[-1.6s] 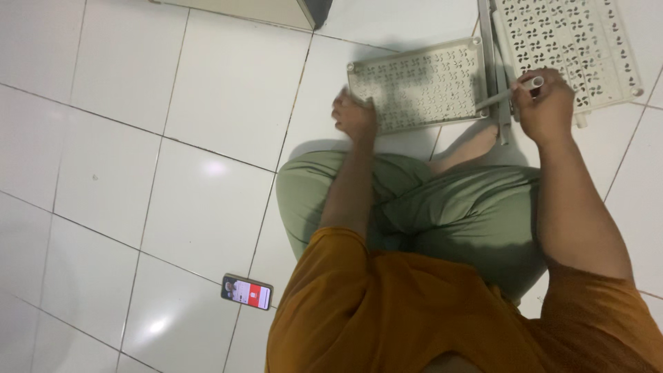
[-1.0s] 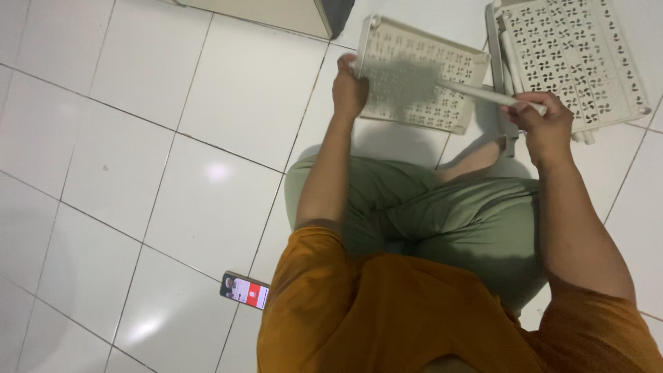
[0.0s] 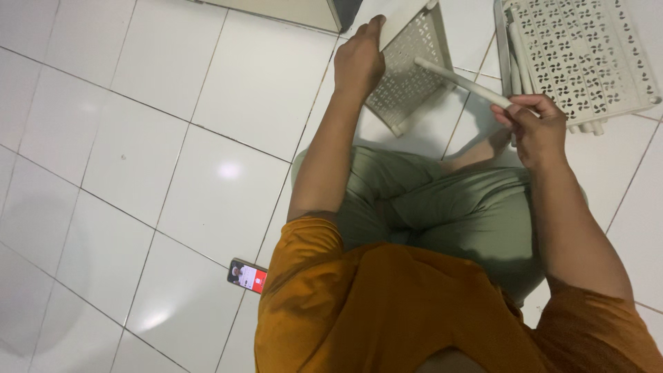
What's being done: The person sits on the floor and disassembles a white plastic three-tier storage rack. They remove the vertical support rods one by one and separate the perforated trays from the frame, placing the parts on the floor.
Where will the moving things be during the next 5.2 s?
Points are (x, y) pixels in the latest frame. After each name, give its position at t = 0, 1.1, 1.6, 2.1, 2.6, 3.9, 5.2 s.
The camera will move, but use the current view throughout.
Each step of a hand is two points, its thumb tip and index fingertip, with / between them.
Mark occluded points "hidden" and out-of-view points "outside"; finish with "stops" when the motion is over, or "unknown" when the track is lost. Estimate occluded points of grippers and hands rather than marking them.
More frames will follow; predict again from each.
white perforated plastic tray: (410, 68) (424, 76) (418, 76) (417, 78) (421, 83) (434, 63) (412, 65)
white plastic support rod: (471, 87) (449, 130) (497, 106) (494, 78) (492, 74) (507, 82) (518, 61)
left hand: (371, 49)/(379, 15) (426, 32)/(410, 17) (431, 24)/(406, 13) (433, 30)/(414, 14) (442, 48)/(428, 9) (432, 31)/(435, 15) (408, 52)/(387, 28)
right hand: (513, 106)/(514, 102) (468, 140)/(471, 135) (492, 119)/(498, 104) (500, 104)/(505, 77) (499, 103)/(503, 77) (511, 90)/(506, 76) (539, 52)/(533, 47)

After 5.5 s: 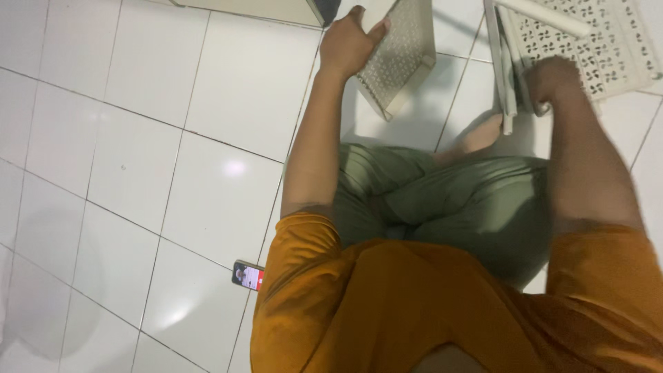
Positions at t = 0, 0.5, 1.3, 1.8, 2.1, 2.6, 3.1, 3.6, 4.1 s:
white perforated plastic tray: (396, 54) (413, 33) (410, 31) (428, 50) (427, 44) (431, 44) (430, 45) (431, 37) (396, 44)
white plastic support rod: (534, 10) (530, 22) (532, 1) outside outside (618, 3) (605, 6) (594, 8) (531, 34)
white plastic support rod: hidden hidden (504, 13) (462, 91) (462, 102) (463, 103) (464, 92) (464, 92) (478, 56)
left hand: (388, 21)/(358, 7) (408, 30)/(384, 11) (405, 23)/(379, 16) (415, 20)/(387, 8) (420, 18)/(403, 1) (425, 15)/(412, 4) (432, 13)/(414, 29) (429, 8)/outside (373, 94)/(347, 67)
right hand: (546, 103)/(545, 87) (516, 45)/(528, 41) (510, 19)/(514, 13) (455, 98)/(455, 74) (440, 102)/(443, 76) (436, 98)/(441, 70) (445, 84)/(445, 70) (437, 84)/(437, 78) (463, 60)/(460, 53)

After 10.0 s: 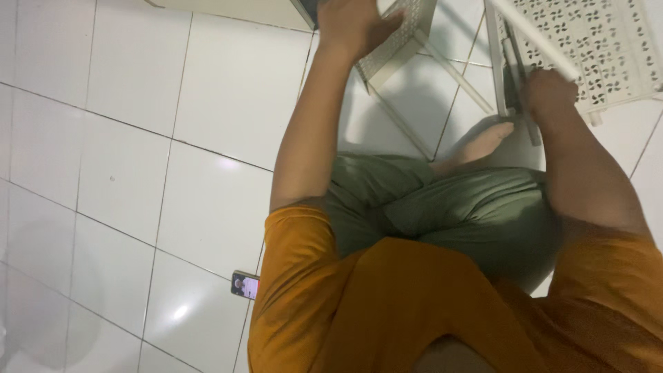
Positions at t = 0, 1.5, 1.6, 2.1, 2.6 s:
white plastic support rod: (456, 75) (441, 60) (440, 59) (450, 63) (451, 63)
white plastic support rod: (530, 33) (539, 21) (543, 19) (556, 11) (557, 11)
white plastic support rod: (523, 91) (435, 84) (429, 83) stops
left hand: (401, 13)/outside (387, 2)/(374, 4) (389, 6)/(379, 6) (394, 3)/(386, 5) (396, 3)/(388, 0)
right hand: (530, 85)/(533, 85) (434, 95)/(432, 72) (429, 94)/(429, 71) stops

